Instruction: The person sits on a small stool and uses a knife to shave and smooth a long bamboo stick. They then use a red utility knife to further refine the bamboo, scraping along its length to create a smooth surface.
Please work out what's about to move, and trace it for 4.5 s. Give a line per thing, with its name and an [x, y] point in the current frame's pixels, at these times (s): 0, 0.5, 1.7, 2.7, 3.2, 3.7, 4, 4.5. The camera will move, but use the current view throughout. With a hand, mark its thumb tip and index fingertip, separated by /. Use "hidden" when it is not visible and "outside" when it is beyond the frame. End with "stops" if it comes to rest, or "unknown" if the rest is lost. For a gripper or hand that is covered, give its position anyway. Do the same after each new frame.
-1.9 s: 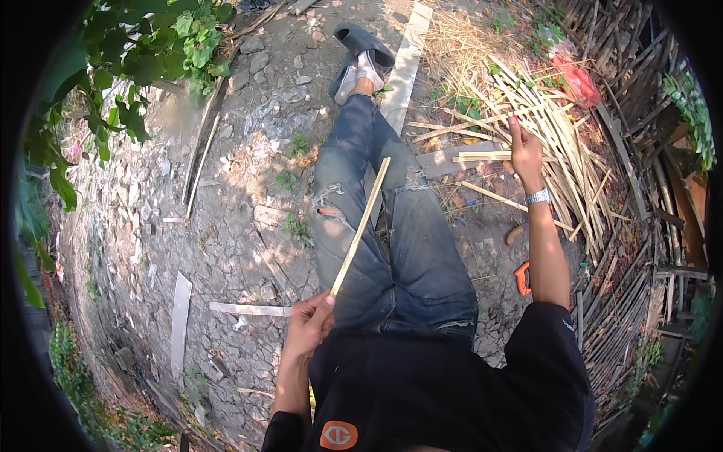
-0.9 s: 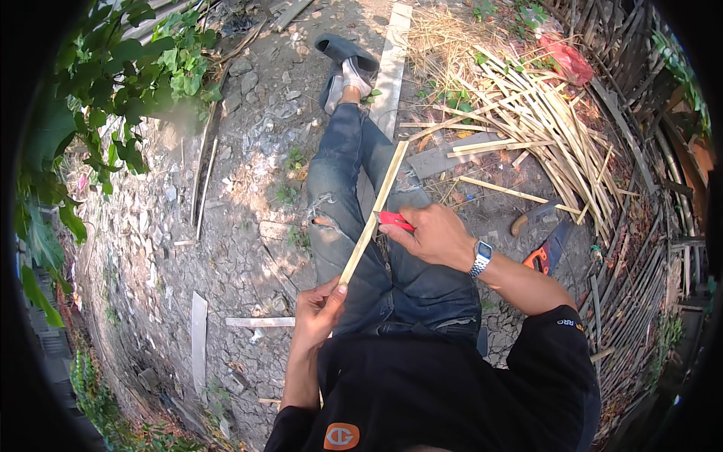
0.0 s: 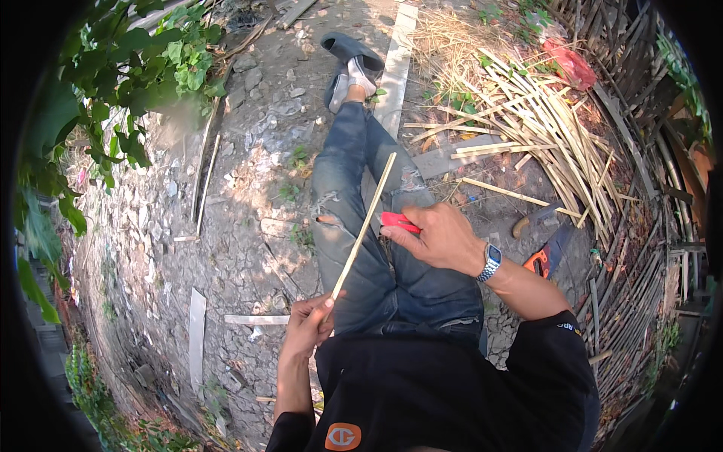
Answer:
long bamboo strip: [358, 242] [347, 261] [378, 257] [367, 229] [362, 229] [358, 244] [353, 243] [367, 244]
red utility knife: [400, 223] [461, 153] [428, 178] [396, 223] [402, 225] [389, 228] [393, 235] [402, 215]
left hand: [329, 299]/[342, 294] [327, 314]/[346, 312] [351, 304]/[374, 305] [353, 283]/[352, 272] [343, 292]/[340, 278] [342, 297]/[338, 285] [337, 298]/[335, 287] [345, 300]/[348, 290]
right hand: [389, 235]/[411, 229] [449, 152]/[462, 169] [404, 185]/[396, 192] [390, 224]/[410, 225] [391, 232]/[415, 235] [380, 234]/[406, 230] [382, 239]/[409, 238] [401, 213]/[425, 217]

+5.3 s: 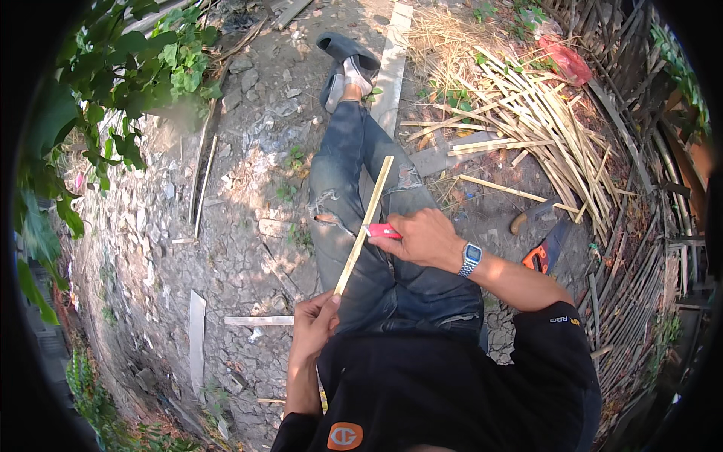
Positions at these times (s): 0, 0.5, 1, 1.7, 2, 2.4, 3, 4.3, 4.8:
long bamboo strip: [359, 241] [366, 249] [357, 252] [232, 246] [327, 225] [383, 188] [356, 177] [359, 146] [378, 162]
red utility knife: [384, 232] [414, 180] [392, 207] [358, 238] [407, 181] [439, 129] [367, 245] [372, 230] [385, 186]
left hand: [338, 298]/[345, 291] [337, 302]/[348, 300] [336, 300]/[353, 300] [243, 245]/[245, 224] [314, 242]/[329, 220] [316, 292]/[360, 282] [349, 252]/[358, 236] [338, 249]/[351, 233] [351, 267]/[353, 244]
right hand: [385, 228]/[408, 224] [385, 194]/[391, 192] [363, 245]/[369, 217] [344, 217]/[323, 228] [400, 150]/[399, 173] [419, 112]/[429, 131] [363, 256]/[381, 248] [369, 237]/[391, 227] [375, 203]/[400, 196]

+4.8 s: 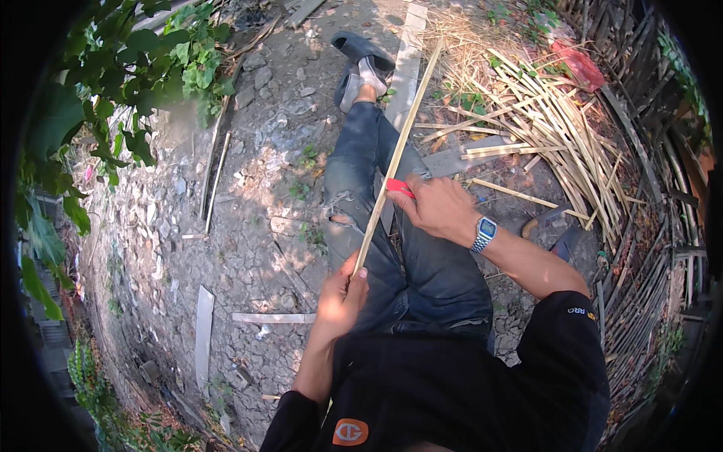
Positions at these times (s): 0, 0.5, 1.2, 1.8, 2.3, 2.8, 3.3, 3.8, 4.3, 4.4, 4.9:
long bamboo strip: [394, 165] [401, 192] [374, 186] [380, 194] [373, 193] [381, 201] [382, 199] [373, 207] stops
red utility knife: [400, 189] [430, 160] [408, 143] [417, 141] [405, 169] [420, 159] [426, 141] [418, 152] [422, 162] [432, 156] [479, 131]
left hand: [365, 270]/[367, 246] [359, 295]/[361, 270] [337, 291]/[343, 265] [338, 304]/[341, 278] [328, 310]/[333, 285] [328, 314]/[336, 288] [330, 319]/[336, 291] [320, 329]/[326, 301] stops
right hand: [390, 206]/[415, 199] [423, 168]/[440, 161] [402, 146]/[415, 145] [407, 147]/[427, 141] [400, 170]/[420, 175] [417, 150]/[422, 174] [417, 148]/[437, 146] [409, 158]/[427, 161] [410, 145]/[419, 174] [408, 150]/[420, 171] [411, 144]/[419, 168]

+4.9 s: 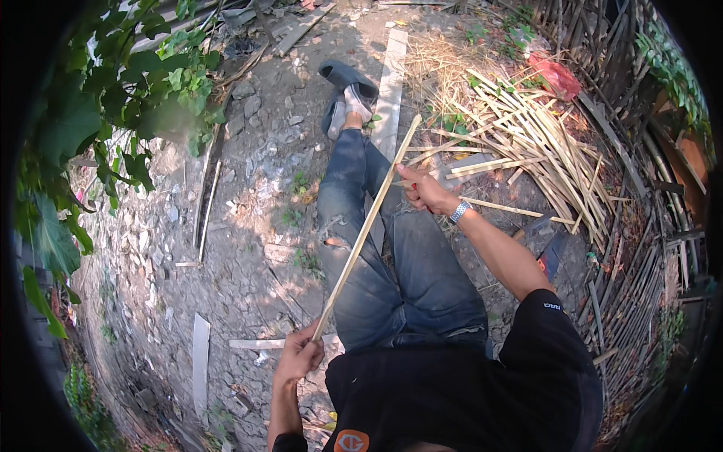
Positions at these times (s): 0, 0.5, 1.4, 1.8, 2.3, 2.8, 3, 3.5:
long bamboo strip: [367, 224] [405, 279] [383, 188] [393, 214] [345, 227] [369, 169] [380, 167] [398, 202]
red utility knife: [461, 150] [492, 131] [392, 224] [439, 156] [448, 172] [458, 190] [400, 236] [411, 187]
left hand: [318, 344]/[325, 317] [307, 370]/[317, 350] [349, 300]/[354, 290] [350, 318]/[350, 302] [303, 338]/[311, 331] [340, 278]/[354, 268] [355, 271]/[366, 258] [362, 301]/[372, 289]
right hand: [398, 167]/[406, 190] [476, 127]/[481, 147] [387, 229]/[406, 227] [436, 155]/[448, 164] [560, 140]/[560, 154] [450, 195]/[458, 197] [395, 240]/[412, 242] [416, 192]/[432, 199]

